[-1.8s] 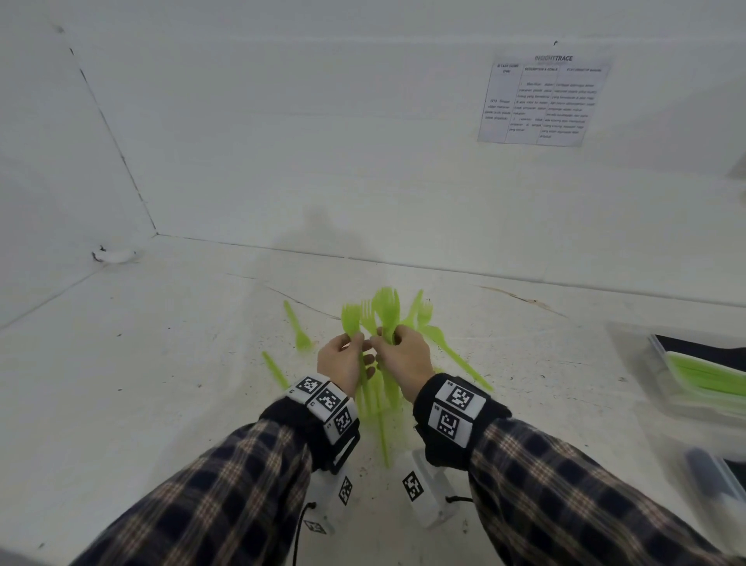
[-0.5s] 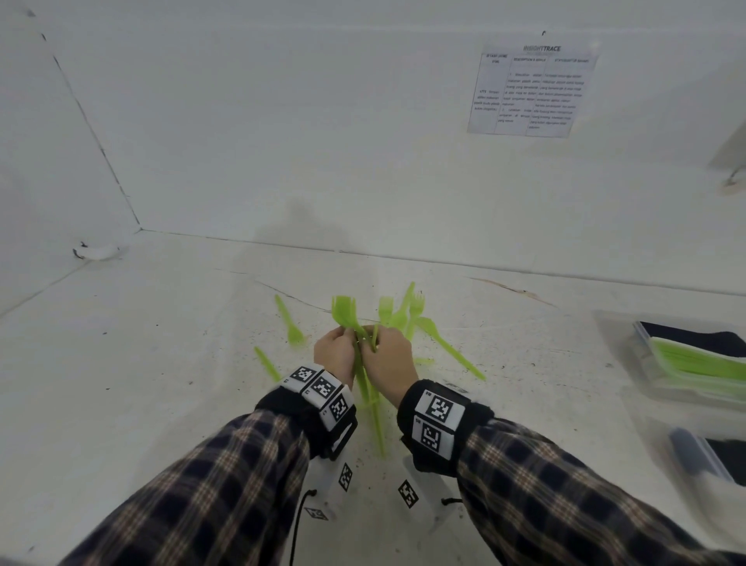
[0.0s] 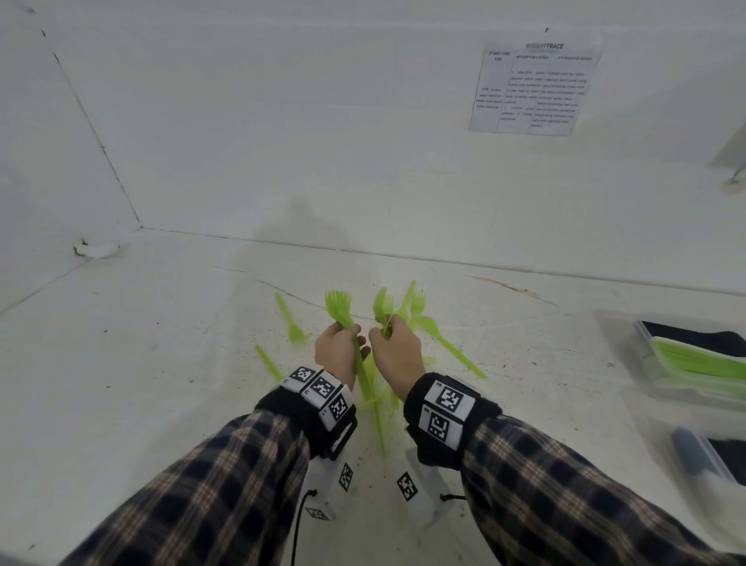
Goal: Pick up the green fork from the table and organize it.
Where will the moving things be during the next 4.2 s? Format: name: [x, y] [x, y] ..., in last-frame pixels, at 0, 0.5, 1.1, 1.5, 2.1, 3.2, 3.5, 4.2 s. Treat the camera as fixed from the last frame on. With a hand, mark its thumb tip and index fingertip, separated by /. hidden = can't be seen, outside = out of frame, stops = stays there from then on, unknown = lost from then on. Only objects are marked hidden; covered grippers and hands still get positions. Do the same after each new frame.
bunch of green plastic forks: [352, 341] [360, 339] [360, 342] [358, 341] [354, 346] [254, 315] [284, 304] [298, 304]
green plastic fork: [289, 319] [289, 319] [289, 319] [289, 319] [289, 319] [289, 319] [289, 319] [305, 310]
green plastic fork: [270, 365] [270, 365] [270, 365] [270, 365] [270, 365] [288, 397] [354, 326] hidden
left hand: [355, 332]/[363, 329] [365, 333]/[373, 328] [366, 338]/[372, 333] [358, 332]/[368, 318] [356, 342]/[361, 327] [268, 325]/[266, 330] [271, 316]/[291, 310] [302, 314]/[292, 310]
right hand: [377, 328]/[375, 320] [363, 329]/[367, 327] [367, 326]/[360, 340] [355, 323]/[363, 315] [356, 329]/[358, 329] [292, 383]/[287, 382] [347, 331]/[344, 327] [388, 329]/[392, 333]

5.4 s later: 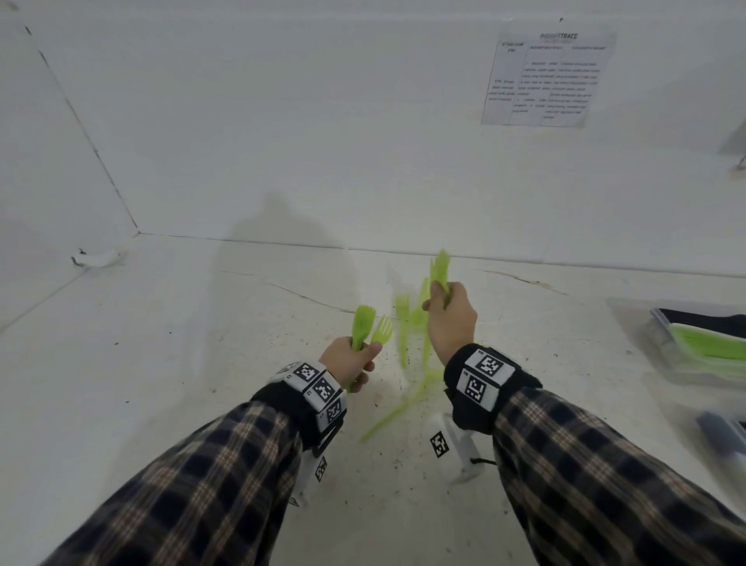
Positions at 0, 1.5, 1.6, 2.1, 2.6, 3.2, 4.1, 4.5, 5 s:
bunch of green plastic forks: [358, 343] [395, 339] [394, 337] [394, 349] [377, 340] [384, 357] [389, 349] [398, 347] [407, 351]
small bunch of green forks: [439, 292] [476, 316] [470, 307] [432, 334] [416, 337] [409, 323] [408, 329] [421, 325] [432, 326]
left hand: [380, 342]/[372, 355] [408, 335]/[413, 349] [407, 331]/[411, 345] [413, 338]/[405, 357] [377, 319]/[388, 341] [376, 329]/[403, 342] [383, 328]/[400, 328] [401, 330]/[414, 328] [413, 336]/[424, 332]
right hand: [439, 281]/[434, 292] [473, 315]/[477, 325] [466, 307]/[466, 321] [421, 330]/[423, 340] [384, 318]/[388, 335] [391, 315]/[392, 319] [389, 329]/[392, 320] [405, 326]/[407, 316] [416, 329]/[418, 336]

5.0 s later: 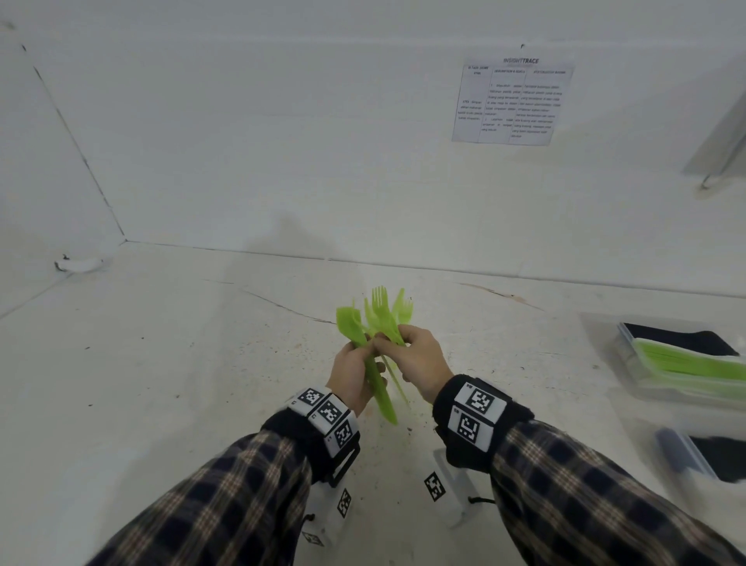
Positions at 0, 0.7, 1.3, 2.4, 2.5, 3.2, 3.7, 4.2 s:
bunch of green plastic forks: [368, 359] [383, 368] [389, 368] [377, 359] [375, 359] [378, 358] stops
small bunch of green forks: [393, 335] [411, 355] [416, 353] [399, 351] [397, 350] [406, 348] [403, 350] [399, 349]
left hand: [376, 345]/[385, 341] [385, 346]/[393, 346] [384, 355]/[405, 350] [376, 344]/[388, 338] [375, 345]/[387, 337] [379, 344]/[384, 337] [373, 344]/[389, 340] [380, 347]/[392, 342]
right hand: [377, 338]/[378, 345] [394, 362]/[390, 357] [392, 361]/[403, 368] [385, 349]/[382, 345] [384, 350]/[383, 350] [385, 347]/[386, 345] [384, 350]/[386, 346] [393, 348]/[384, 348]

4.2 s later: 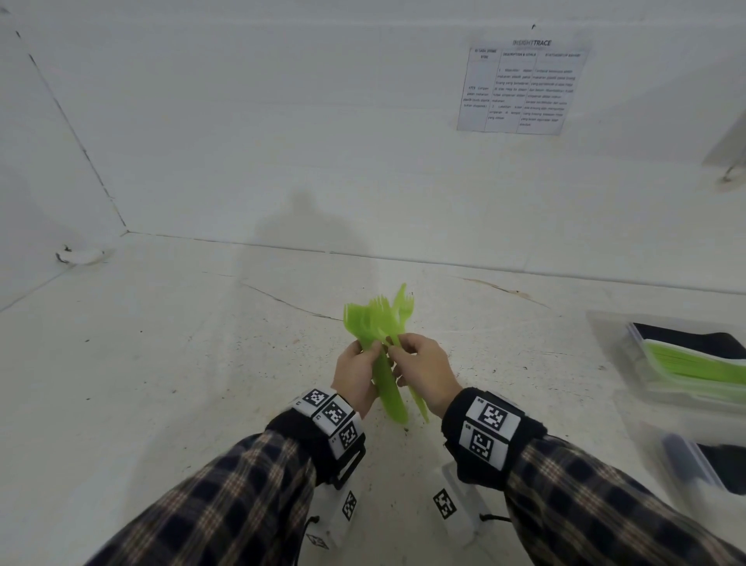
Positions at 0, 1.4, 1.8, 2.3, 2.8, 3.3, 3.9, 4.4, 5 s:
bunch of green plastic forks: [379, 359] [372, 352] [361, 351] [343, 344] [342, 337] [339, 339] [342, 341] [347, 348] [357, 357]
green plastic fork: hidden [371, 315] [371, 315] [371, 315] [371, 315] [365, 312] [382, 314] [391, 316] [368, 361]
left hand: [378, 346]/[390, 340] [366, 327]/[382, 333] [360, 331]/[389, 340] [346, 326]/[349, 332] [348, 323]/[346, 323] [341, 326]/[343, 327] [345, 327]/[348, 329] [341, 333]/[353, 336] [348, 340]/[376, 340]
right hand: [390, 346]/[381, 347] [369, 335]/[378, 339] [366, 340]/[365, 338] [395, 340]/[387, 333] [409, 330]/[412, 331] [358, 339]/[376, 337] [383, 335]/[385, 342] [389, 317]/[380, 318] [356, 351]/[362, 341]

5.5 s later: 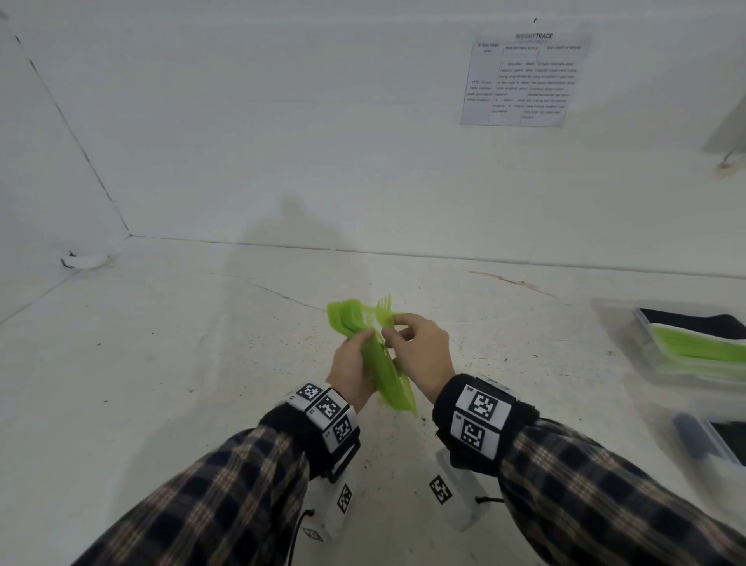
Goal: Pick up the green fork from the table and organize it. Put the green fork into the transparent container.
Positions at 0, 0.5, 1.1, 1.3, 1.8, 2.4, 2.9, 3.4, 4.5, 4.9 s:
bunch of green plastic forks: [375, 354] [380, 360] [406, 359] [413, 362] [419, 361] [430, 364] [451, 350] [491, 339] [644, 389] [632, 411]
green plastic fork: [394, 348] [405, 363] [467, 380] [484, 379] hidden hidden hidden hidden hidden hidden
left hand: [372, 333]/[388, 334] [368, 342]/[394, 343] [403, 343]/[429, 345] [423, 351]/[452, 350] [443, 346]/[457, 349] [461, 353]/[483, 350] [485, 353]/[508, 344] [532, 349]/[560, 363] outside/[693, 355] outside/[663, 380]
right hand: [387, 325]/[384, 321] [386, 348]/[387, 344] [431, 348]/[422, 342] [444, 343]/[436, 351] [467, 352]/[457, 368] [476, 347]/[464, 342] [483, 368]/[482, 352] [538, 348]/[545, 330] outside outside

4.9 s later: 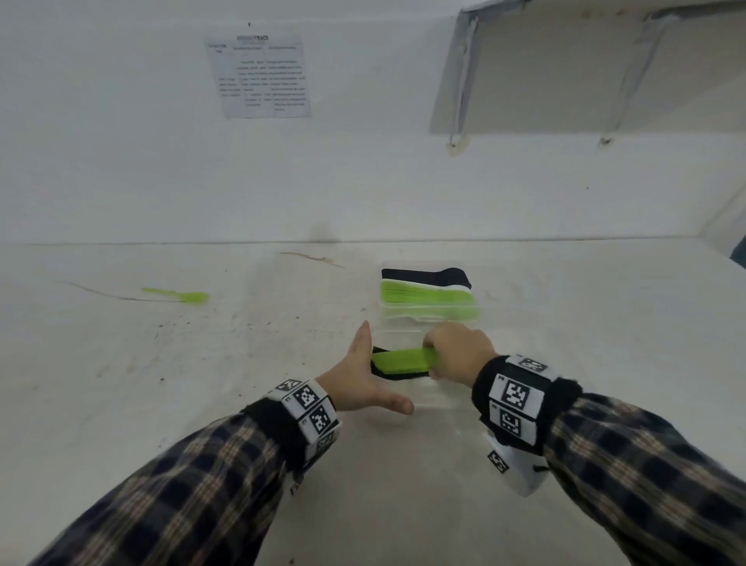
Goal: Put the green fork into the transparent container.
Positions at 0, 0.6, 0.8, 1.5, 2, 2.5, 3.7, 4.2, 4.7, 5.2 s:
green plastic spoon: [176, 294] [176, 294] [176, 294] [176, 294] [176, 294] [176, 294] [213, 291] [223, 315] [315, 292] [405, 257]
left hand: [416, 406]/[359, 321] [413, 401]/[362, 325] [414, 402]/[362, 325] [414, 402]/[362, 323] [289, 383]/[264, 326] [168, 401]/[135, 352] [181, 366]/[159, 337] [182, 367]/[159, 336] [236, 359]/[223, 349] [355, 315]/[351, 291]
right hand: [433, 367]/[428, 350] [420, 375]/[425, 344] [418, 376]/[421, 343] [408, 365]/[409, 336] [338, 325]/[336, 323] [212, 340]/[210, 332] [198, 309]/[198, 311] [213, 300]/[202, 304] [295, 265]/[293, 255] [389, 214]/[384, 209]

